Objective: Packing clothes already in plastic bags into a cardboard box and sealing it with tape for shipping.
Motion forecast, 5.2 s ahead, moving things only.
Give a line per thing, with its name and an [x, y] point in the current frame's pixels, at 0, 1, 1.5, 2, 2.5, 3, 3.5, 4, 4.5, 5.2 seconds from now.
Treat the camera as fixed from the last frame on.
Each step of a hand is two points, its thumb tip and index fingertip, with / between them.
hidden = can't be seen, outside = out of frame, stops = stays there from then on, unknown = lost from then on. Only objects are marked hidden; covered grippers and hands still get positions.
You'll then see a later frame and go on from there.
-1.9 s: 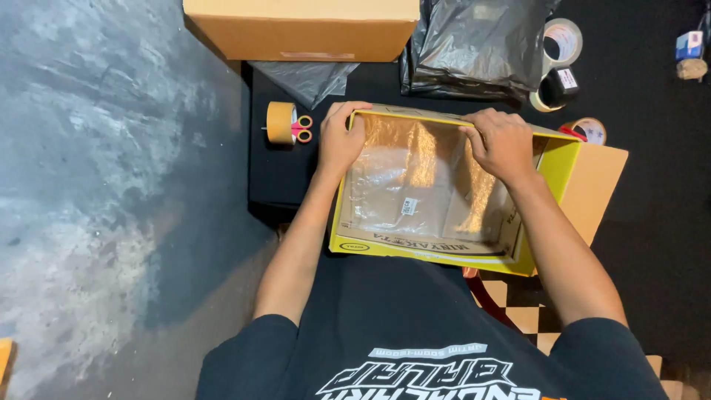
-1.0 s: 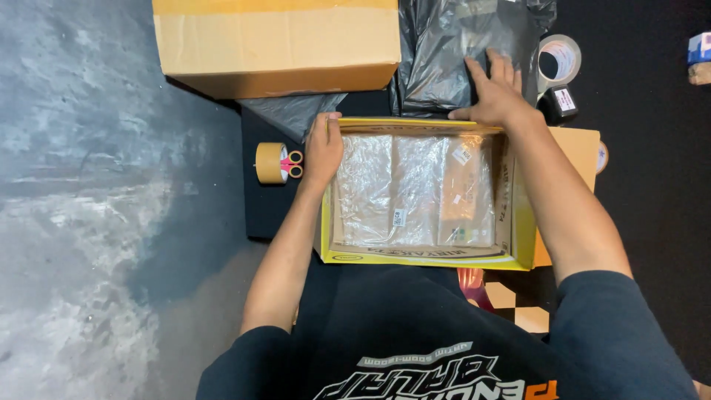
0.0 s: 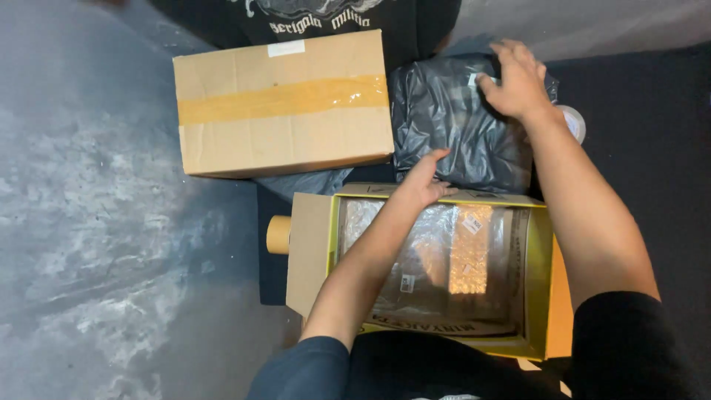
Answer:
black plastic bag of clothes: [467, 117] [497, 158] [403, 247] [393, 252] [391, 254] [392, 246] [394, 245] [390, 253] [374, 249] [374, 249]
black plastic bag of clothes: hidden hidden [455, 144] [455, 144] [455, 144] [455, 144] [455, 144] [455, 144] [454, 118] [457, 118]
left hand: [449, 149]/[443, 156] [418, 154]/[415, 134] [373, 237]/[370, 228] [362, 238]/[360, 233] [382, 299]/[384, 232] [383, 282]/[388, 218] [388, 281]/[388, 220] [405, 274]/[393, 229] [466, 181]/[453, 190] [474, 182]/[453, 193]
right hand: [480, 78]/[492, 43] [583, 103]/[599, 86] [436, 266]/[452, 244] [413, 275]/[429, 252] [407, 315]/[396, 253] [404, 291]/[390, 236] [407, 283]/[391, 235] [406, 261]/[408, 245] [488, 74]/[491, 59] [466, 87]/[482, 50]

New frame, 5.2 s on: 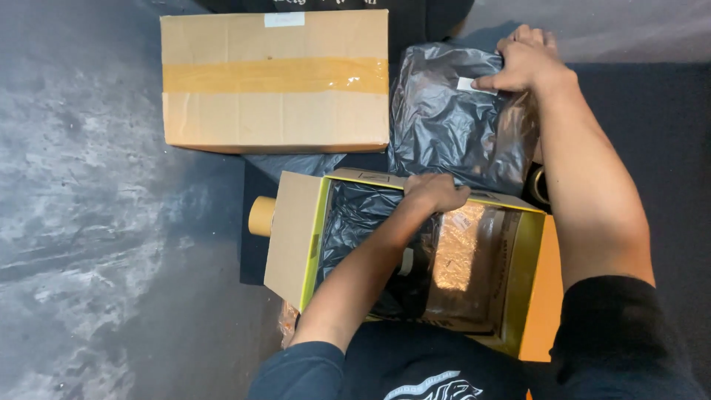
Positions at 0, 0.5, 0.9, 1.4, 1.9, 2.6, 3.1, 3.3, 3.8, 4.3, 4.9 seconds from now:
black plastic bag of clothes: [463, 117] [477, 123] [513, 179] [449, 258] [437, 277] [424, 263] [474, 262] stops
black plastic bag of clothes: hidden hidden hidden [459, 138] [459, 138] [459, 138] [457, 118] [456, 120] [460, 122] [511, 123] [396, 245]
left hand: [473, 187]/[450, 195] [464, 179]/[463, 171] [413, 176]/[409, 149] [407, 245]/[408, 239] [398, 258]/[382, 219] [405, 291]/[413, 231] [445, 174]/[436, 164] [443, 172]/[424, 181] [447, 173]/[413, 173] [433, 150]/[411, 132] [342, 243]/[343, 229]
right hand: [476, 85]/[497, 47] [487, 114]/[501, 108] [598, 199]/[607, 169] [488, 268]/[498, 262] [456, 285]/[493, 255] [430, 287]/[444, 230] [481, 81]/[485, 61] [456, 97]/[475, 56] [463, 131]/[472, 82] [551, 155]/[554, 117] [427, 272]/[434, 253]

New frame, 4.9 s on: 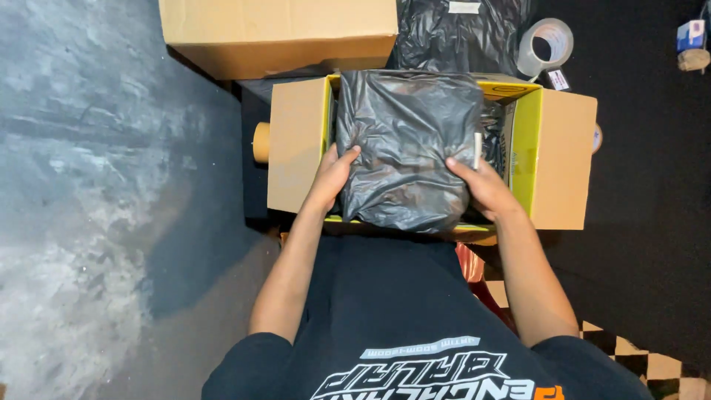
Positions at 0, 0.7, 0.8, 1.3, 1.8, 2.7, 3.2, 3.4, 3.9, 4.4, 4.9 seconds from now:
black plastic bag of clothes: [408, 150] [396, 152] [396, 153] [394, 151] [351, 151] stops
black plastic bag of clothes: [461, 36] [461, 36] [461, 36] [461, 36] [461, 36] outside [510, 71] [464, 148] [450, 156] [445, 157] [431, 155]
left hand: [357, 145]/[355, 137] [372, 203]/[381, 128] [372, 204]/[382, 130] [375, 197]/[381, 130] [456, 33]/[457, 32] [459, 63]/[462, 64] [418, 81]/[419, 60] [408, 150]/[405, 137] [404, 149]/[386, 122] [416, 204]/[423, 150] [429, 152]/[417, 110]
right hand: [445, 159]/[446, 149] [399, 199]/[393, 136] [398, 200]/[391, 139] [399, 190]/[391, 138] outside outside [577, 92]/[594, 65] [505, 154]/[517, 142] [484, 163]/[526, 132] [440, 203]/[454, 153] [431, 161]/[450, 116]

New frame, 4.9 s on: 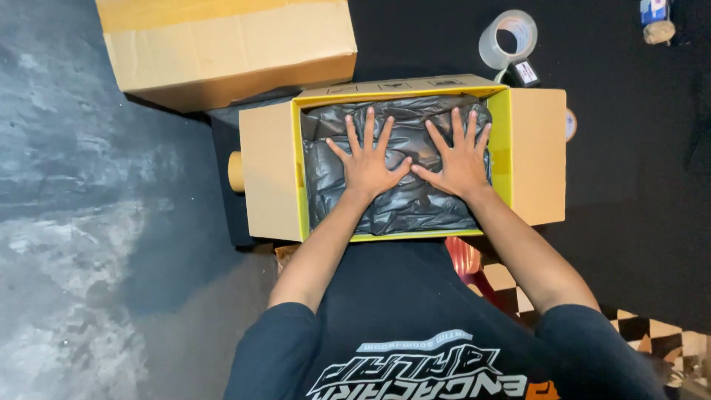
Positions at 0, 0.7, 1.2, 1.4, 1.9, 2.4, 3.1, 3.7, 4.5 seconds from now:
cardboard box with yellow interior: [403, 162] [403, 162] [403, 162] [403, 162] [406, 171] [413, 184] [406, 175] [405, 175] [406, 162]
black plastic bag of clothes: [411, 164] [408, 157] [410, 167] [401, 175] [409, 222] stops
left hand: [410, 158]/[393, 117] [407, 158]/[390, 118] [406, 158]/[393, 120] [389, 159]/[381, 134] [246, 199]/[262, 207] [308, 212]/[306, 194] [305, 252]/[312, 217] [318, 249]/[313, 217] [319, 221]/[299, 195]
right hand: [413, 167]/[427, 120] [411, 184]/[422, 127] [409, 210]/[409, 157] [412, 210]/[409, 156] [548, 155]/[580, 144] [560, 193]/[536, 176] [522, 241]/[514, 201] [508, 250]/[519, 203] [541, 105]/[505, 106]

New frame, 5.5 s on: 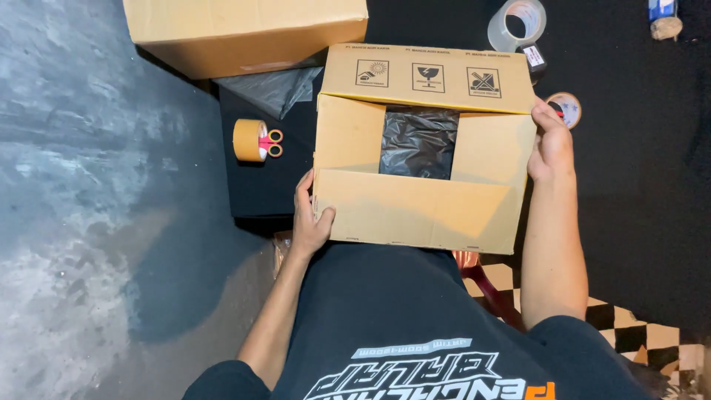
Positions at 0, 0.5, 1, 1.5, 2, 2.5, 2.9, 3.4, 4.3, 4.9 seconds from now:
cardboard box with yellow interior: [420, 169] [419, 181] [413, 159] [398, 133] [392, 133] stops
tan packing tape roll: [249, 140] [249, 140] [249, 140] [249, 140] [249, 140] [246, 138] [240, 119] [300, 82] [350, 88] [369, 90]
pink and yellow scissors: [268, 142] [268, 142] [268, 142] [268, 142] [268, 142] [264, 141] [259, 122] [323, 101] [441, 65] [441, 65]
left hand: [329, 210]/[312, 172] [328, 216]/[313, 182] [309, 177]/[305, 161] [304, 136]/[293, 130] [298, 144]/[287, 121] [261, 150]/[215, 135] [257, 135]/[223, 116] [314, 117]/[277, 85] [330, 122]/[322, 70] [353, 108]/[323, 70]
right hand: [532, 104]/[526, 91] [545, 125]/[547, 121] [503, 127]/[524, 91] [485, 85]/[502, 56] [425, 129]/[441, 96] [440, 121]/[444, 103] [422, 125]/[420, 112] [329, 134]/[341, 73] [402, 109]/[409, 70] [393, 101]/[396, 91]

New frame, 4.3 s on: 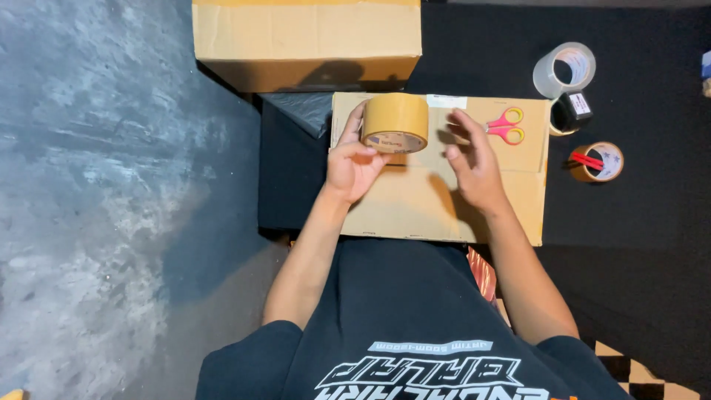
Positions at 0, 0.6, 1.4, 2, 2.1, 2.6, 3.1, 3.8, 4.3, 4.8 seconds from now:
tan packing tape roll: [396, 122] [415, 127] [419, 122] [427, 122] [426, 123] [421, 133] [442, 151] [454, 178] [448, 181] [446, 182]
left hand: [372, 153]/[370, 102] [397, 143]/[372, 102] [413, 140]/[412, 103] [421, 169]/[412, 115] [423, 169]/[414, 113] [409, 155]/[404, 103] [426, 172]/[410, 112] [433, 173]/[443, 161] [431, 172]/[432, 166] [428, 171]/[430, 166]
right hand: [446, 149]/[456, 111] [437, 141]/[441, 131] [430, 165]/[429, 140] [449, 169]/[445, 155] [451, 169]/[447, 151] [452, 171]/[446, 150] [483, 156]/[466, 144] [471, 171]/[454, 164] [459, 172]/[447, 168] [455, 170]/[441, 168]

